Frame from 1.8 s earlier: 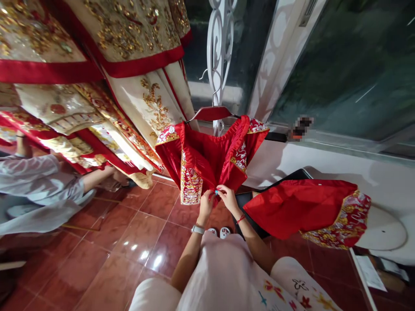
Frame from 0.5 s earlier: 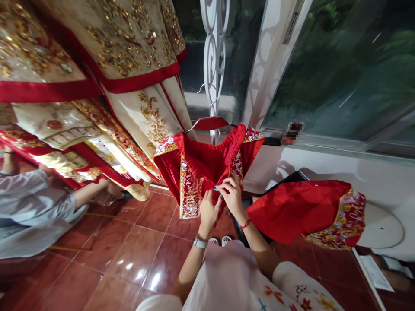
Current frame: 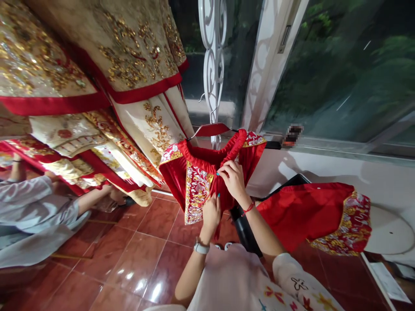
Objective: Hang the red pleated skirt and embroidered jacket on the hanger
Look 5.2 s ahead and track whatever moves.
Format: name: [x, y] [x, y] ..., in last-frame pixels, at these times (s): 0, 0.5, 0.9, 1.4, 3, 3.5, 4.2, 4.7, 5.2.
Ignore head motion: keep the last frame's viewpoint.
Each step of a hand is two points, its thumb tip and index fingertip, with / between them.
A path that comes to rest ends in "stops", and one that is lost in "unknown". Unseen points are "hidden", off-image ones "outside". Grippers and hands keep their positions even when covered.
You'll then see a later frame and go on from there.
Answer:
left hand: [217, 198]/[221, 201] [181, 137]/[180, 142] [173, 142]/[172, 147] [184, 146]/[183, 147] [222, 221]/[226, 230] [207, 204]/[208, 205] [183, 132]/[184, 126] [195, 174]/[186, 165] [226, 197]/[231, 195]
right hand: [221, 169]/[220, 173] [242, 137]/[242, 128] [258, 144]/[258, 146] [241, 132]/[238, 130] [210, 186]/[212, 188] [205, 163]/[213, 169] [217, 157]/[224, 163] [217, 165]/[223, 170] [211, 152]/[217, 159]

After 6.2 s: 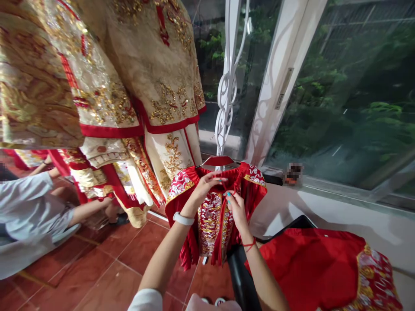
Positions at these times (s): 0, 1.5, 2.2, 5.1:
red pleated embroidered skirt: [213, 212] [217, 203] [215, 204] [213, 203]
left hand: [220, 181]/[221, 173] [216, 184]/[220, 178] [209, 183]/[213, 186] unknown
right hand: [226, 195]/[225, 196] [224, 176]/[222, 179] [229, 178]/[227, 182] [238, 174]/[238, 160]

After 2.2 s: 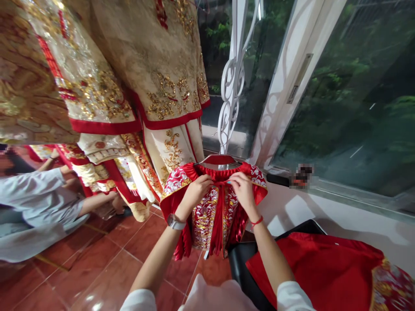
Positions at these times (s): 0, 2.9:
right hand: [231, 180]/[229, 184] [242, 175]/[242, 160]

